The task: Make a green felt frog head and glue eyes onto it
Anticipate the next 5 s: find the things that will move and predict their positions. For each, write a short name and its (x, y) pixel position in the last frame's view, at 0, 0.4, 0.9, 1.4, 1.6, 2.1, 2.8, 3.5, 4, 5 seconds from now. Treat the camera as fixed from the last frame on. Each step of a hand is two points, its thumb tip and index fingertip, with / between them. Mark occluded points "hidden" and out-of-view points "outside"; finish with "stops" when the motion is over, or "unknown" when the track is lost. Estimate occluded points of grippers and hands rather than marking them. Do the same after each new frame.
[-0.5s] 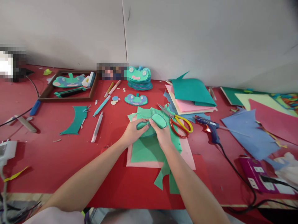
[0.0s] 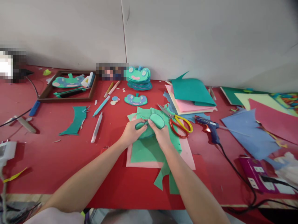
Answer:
two-layer green felt frog head cutout: (150, 126) (151, 125) (151, 125) (151, 124) (151, 124) (151, 124) (151, 124) (149, 121) stops
right hand: (150, 121)/(149, 120) (152, 120)/(150, 119) (154, 119)/(151, 117) (154, 119)/(152, 119) (154, 120)/(152, 120) (154, 120)/(152, 119) (154, 120)/(152, 120) (155, 120)/(161, 131) (157, 119)/(161, 130) (158, 120)/(158, 125)

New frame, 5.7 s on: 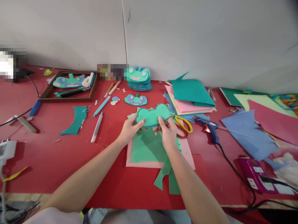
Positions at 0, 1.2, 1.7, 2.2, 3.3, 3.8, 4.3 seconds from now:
two-layer green felt frog head cutout: (153, 116) (147, 117) (147, 116) (148, 118) (153, 117) stops
left hand: (145, 120)/(144, 122) (146, 122)/(146, 122) (144, 121)/(145, 125) (144, 124)/(145, 127) (139, 117)/(141, 118) stops
right hand: (160, 118)/(158, 119) (151, 125)/(146, 113) (151, 125)/(147, 113) (150, 124)/(150, 116) (168, 117)/(163, 115) (162, 117)/(161, 115) (162, 117)/(162, 115)

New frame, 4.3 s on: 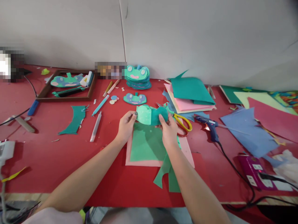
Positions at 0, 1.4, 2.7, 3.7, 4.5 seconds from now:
two-layer green felt frog head cutout: (152, 116) (150, 129) stops
blue hot glue gun: (208, 124) (210, 123) (169, 122) (179, 123) (174, 126)
left hand: (137, 114)/(138, 118) (135, 127)/(134, 132) stops
right hand: (162, 116)/(161, 114) (207, 127)/(214, 127) (173, 129)/(176, 123) (184, 132)/(185, 127) (179, 136)/(179, 130)

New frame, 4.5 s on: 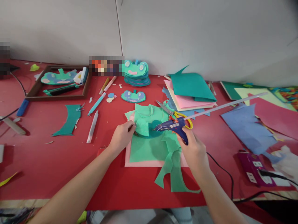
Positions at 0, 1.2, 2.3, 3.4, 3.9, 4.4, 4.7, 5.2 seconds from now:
blue hot glue gun: (176, 126) (172, 124) (178, 124) (180, 129) (183, 128) (182, 127) (180, 128) (178, 128)
right hand: (180, 136)/(180, 129) (176, 133)/(179, 127) (183, 135)/(183, 127) (185, 139)/(184, 132) (187, 137)/(188, 131) (177, 136)/(191, 129) (174, 137)/(188, 131) (180, 137)/(184, 132)

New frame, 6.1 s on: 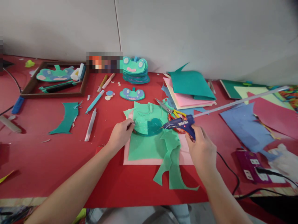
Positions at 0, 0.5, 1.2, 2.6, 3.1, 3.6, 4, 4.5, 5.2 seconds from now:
blue hot glue gun: (183, 124) (180, 118) (175, 118) (196, 117) (195, 117) (193, 117) (191, 117) (190, 116) (187, 116)
left hand: (133, 125)/(132, 129) (133, 125)/(133, 129) (133, 125)/(133, 129) (146, 131)/(157, 129) (156, 143)/(161, 128) (156, 144)/(163, 129) (159, 143)/(163, 127) stops
right hand: (189, 134)/(190, 128) (184, 127)/(186, 121) (181, 127)/(181, 120) (184, 126)/(200, 123) (184, 126)/(199, 123) (184, 126)/(198, 124) (182, 126)/(195, 124) (180, 125)/(194, 123) (181, 122)/(190, 121)

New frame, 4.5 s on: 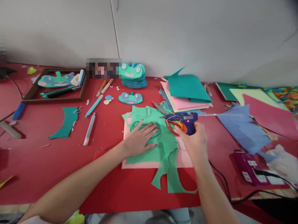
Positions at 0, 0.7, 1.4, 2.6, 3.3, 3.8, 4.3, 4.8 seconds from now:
left hand: (156, 146)/(160, 130) (156, 144)/(161, 131) (156, 142)/(158, 129) (156, 145)/(159, 129) (156, 145)/(159, 131) (161, 155)/(155, 132) (142, 126)/(149, 122) (144, 129)/(144, 124)

